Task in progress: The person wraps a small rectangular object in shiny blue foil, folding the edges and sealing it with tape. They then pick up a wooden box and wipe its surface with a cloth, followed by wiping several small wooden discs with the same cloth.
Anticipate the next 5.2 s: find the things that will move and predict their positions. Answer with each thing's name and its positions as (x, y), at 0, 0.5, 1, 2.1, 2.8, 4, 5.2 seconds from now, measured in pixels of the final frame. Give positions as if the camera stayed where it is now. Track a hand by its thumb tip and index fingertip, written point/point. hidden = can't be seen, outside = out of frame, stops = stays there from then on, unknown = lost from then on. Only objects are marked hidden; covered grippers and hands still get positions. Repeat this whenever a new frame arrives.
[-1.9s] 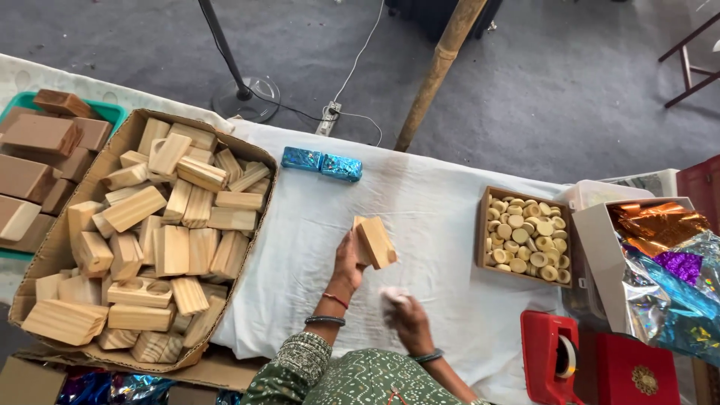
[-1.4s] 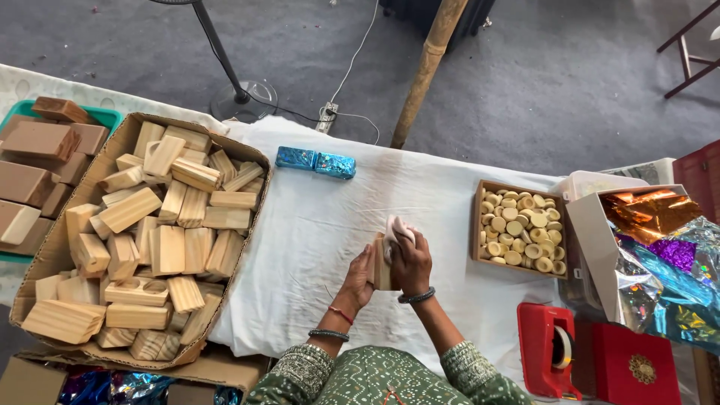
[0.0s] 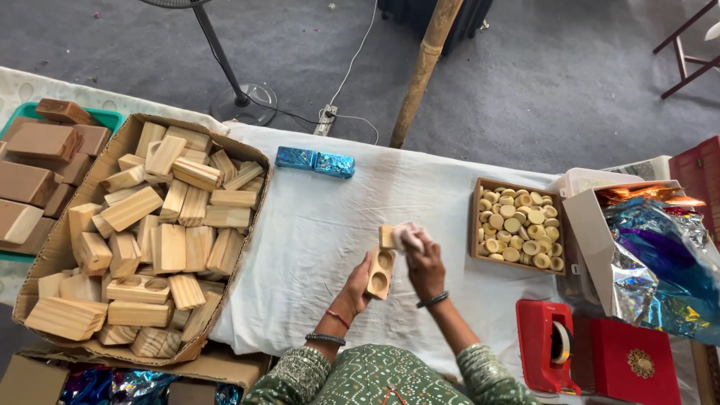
wooden box with swivel lid: (381, 268) (385, 263) (390, 251) (388, 235) (375, 254) (379, 276) (379, 285)
small white cloth: (408, 236) (395, 259) (402, 257) (389, 264) (404, 252) (424, 254) (410, 240)
left hand: (367, 253)/(387, 258) (376, 252)/(386, 250) (382, 246)/(387, 229) (381, 237)/(383, 220) (360, 243)/(382, 247) (379, 269)/(383, 277) (380, 280)/(377, 283)
right hand: (409, 252)/(404, 237) (391, 273)/(387, 256) (399, 260)/(395, 248) (383, 266)/(385, 257) (404, 263)/(404, 252) (419, 266)/(418, 254) (411, 253)/(408, 241)

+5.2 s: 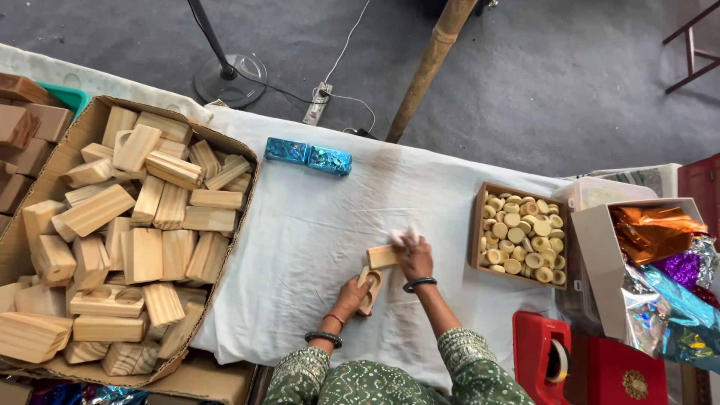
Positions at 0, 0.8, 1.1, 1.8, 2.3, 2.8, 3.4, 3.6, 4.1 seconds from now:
wooden box with swivel lid: (370, 282) (370, 282) (370, 279) (374, 268) (373, 271) (378, 260) (379, 257) (377, 252) (385, 270)
small white cloth: (404, 237) (373, 262) (423, 252) (385, 266) (386, 274) (391, 280) (378, 287) (386, 288) (408, 259)
left hand: (371, 279)/(368, 280) (370, 275)/(369, 275) (370, 270)/(370, 279) (366, 263)/(373, 262) (369, 261)/(378, 272) (373, 264)/(382, 263) (376, 265)/(383, 265) (374, 263)/(382, 252) (377, 264)/(390, 269)
right hand: (405, 252)/(402, 239) (384, 280)/(367, 270) (422, 266)/(420, 251) (384, 278)/(376, 265) (382, 283)/(380, 271) (392, 280)/(392, 267) (377, 290)/(374, 281) (382, 282)/(374, 284) (402, 272)/(402, 262)

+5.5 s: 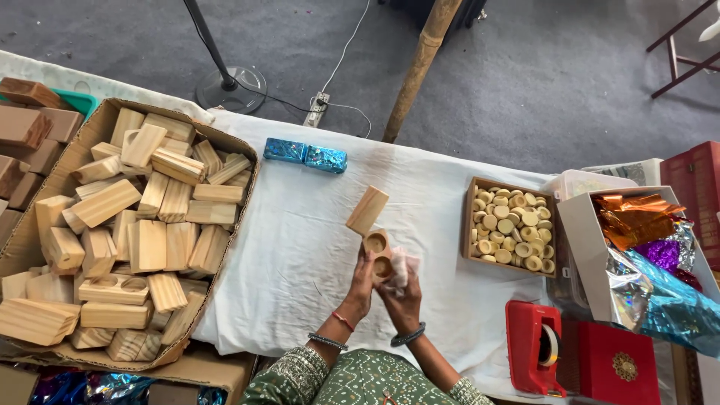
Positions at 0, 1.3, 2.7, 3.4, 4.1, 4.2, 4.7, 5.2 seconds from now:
wooden box with swivel lid: (377, 246) (379, 263) (369, 276) (381, 274) (382, 286) (387, 298) (379, 304) (381, 307)
small white cloth: (402, 268) (409, 263) (434, 267) (388, 263) (421, 269) (428, 256) (398, 280) (426, 258)
left hand: (371, 252)/(375, 242) (387, 265)/(383, 252) (366, 268)/(370, 260) (383, 277)/(378, 266) (379, 278)/(382, 268) (389, 291)/(393, 280) (389, 293)/(398, 287) (385, 301)/(393, 295)
right hand: (376, 283)/(397, 260) (399, 270)/(394, 256) (424, 274)/(428, 267) (396, 277)/(380, 258) (403, 273)/(415, 260) (423, 256)/(425, 251) (407, 296)/(391, 284) (425, 266)/(421, 260)

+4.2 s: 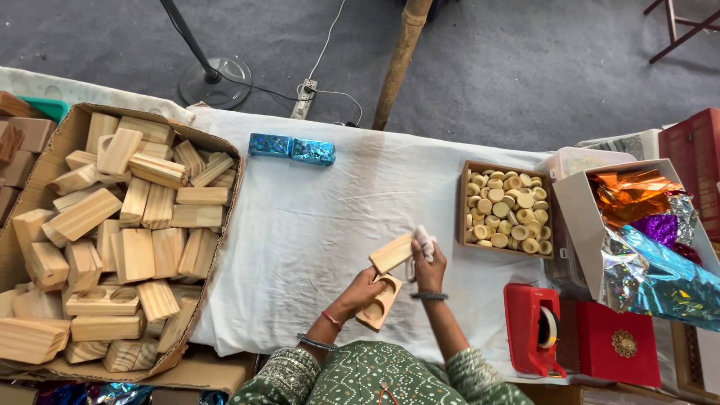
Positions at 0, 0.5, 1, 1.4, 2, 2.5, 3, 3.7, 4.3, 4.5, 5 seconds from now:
wooden box with swivel lid: (382, 288) (374, 295) (376, 297) (367, 280) (367, 279) (375, 276) (360, 280) (366, 258) (377, 272) (375, 273) (361, 255)
small white cloth: (422, 244) (392, 270) (419, 247) (423, 251) (416, 256) (416, 252) (376, 259) (402, 255) (402, 265) (394, 274) (385, 275)
left hand: (384, 281)/(388, 270) (383, 283)/(393, 276) (380, 291)/(388, 285) (367, 282)/(359, 270) (367, 268)/(359, 258) (374, 270)/(377, 259) (352, 278)/(369, 283) (363, 253)/(356, 232) (368, 261)/(374, 270) (370, 264)/(373, 274) (355, 256)/(359, 247)
right hand: (416, 244)/(418, 239) (402, 285)/(384, 275) (419, 255)/(414, 248) (416, 257)/(419, 250) (415, 261)/(413, 252) (420, 241)/(415, 239) (382, 277)/(375, 257) (409, 274)/(402, 255) (403, 271)/(399, 256) (396, 270)/(389, 258) (363, 297)/(373, 266)

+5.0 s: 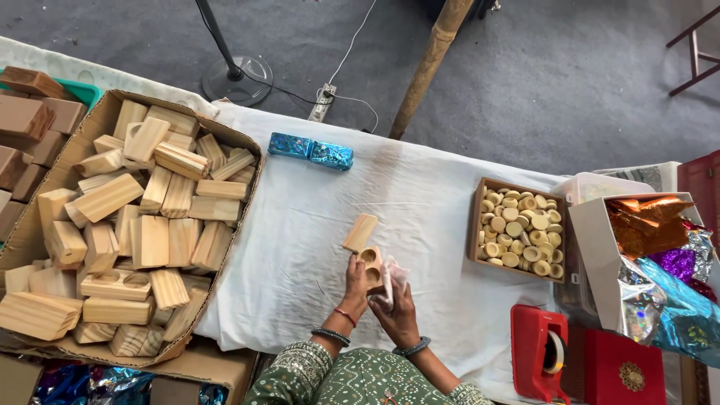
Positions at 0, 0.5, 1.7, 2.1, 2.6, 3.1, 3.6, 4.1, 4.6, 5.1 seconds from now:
wooden box with swivel lid: (369, 259) (381, 265) (374, 264) (374, 255) (372, 255) (371, 250) (370, 248) (364, 258) (367, 254) (383, 262)
small white cloth: (393, 280) (416, 267) (413, 272) (388, 271) (390, 279) (389, 269) (407, 269) (404, 257) (372, 284) (386, 249)
left hand: (363, 259)/(367, 251) (365, 250)/(373, 246) (363, 249)/(364, 237) (383, 259)/(386, 249) (384, 260)/(383, 245) (379, 247)/(380, 242) (365, 240)/(369, 229) (340, 255)/(340, 252) (347, 247)/(351, 244) (379, 264)/(374, 262)
right hand: (370, 301)/(381, 270) (404, 279)/(407, 256) (406, 274)/(407, 272) (386, 284)/(380, 269) (386, 271)/(379, 267) (386, 282)/(382, 273) (409, 264)/(403, 264) (402, 264)/(402, 251) (380, 297)/(362, 283) (386, 261)/(370, 252)

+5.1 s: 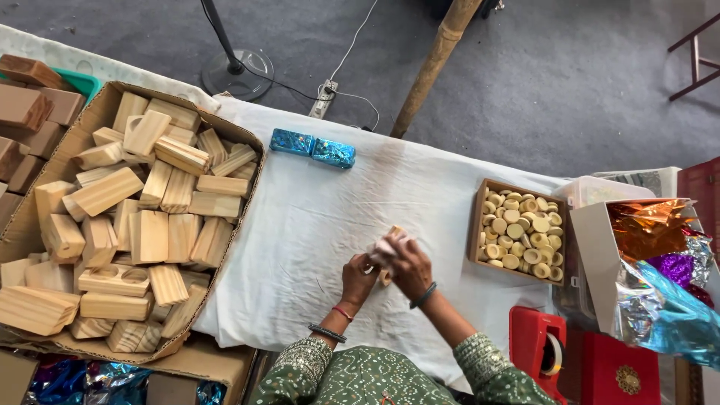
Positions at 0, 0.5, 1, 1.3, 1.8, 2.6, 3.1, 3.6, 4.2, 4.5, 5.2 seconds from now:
wooden box with swivel lid: (384, 261) (379, 250) (362, 258) (373, 262) (387, 257) (368, 262) (367, 262) (364, 260) (395, 280) (390, 269) (384, 248)
small white cloth: (387, 249) (394, 255) (386, 264) (389, 276) (398, 264) (393, 274) (392, 264) (384, 271) (409, 267) (418, 264) (401, 263)
left hand: (379, 264)/(374, 261) (373, 257)/(372, 254) (365, 268)/(360, 258) (376, 274)/(371, 260) (388, 268)/(380, 260) (358, 264)/(356, 262) (359, 263)/(356, 261) (357, 261)/(356, 260) (369, 268)/(377, 270) (359, 259)/(364, 259) (384, 271)/(379, 265)
right hand: (387, 260)/(372, 252) (388, 267)/(400, 253) (398, 276)/(391, 258) (387, 275)/(389, 264) (399, 278)/(395, 267) (393, 266)/(391, 264) (387, 271)/(388, 265) (394, 287)/(376, 277) (410, 265)/(398, 261) (419, 278)/(411, 262) (392, 275)/(399, 258)

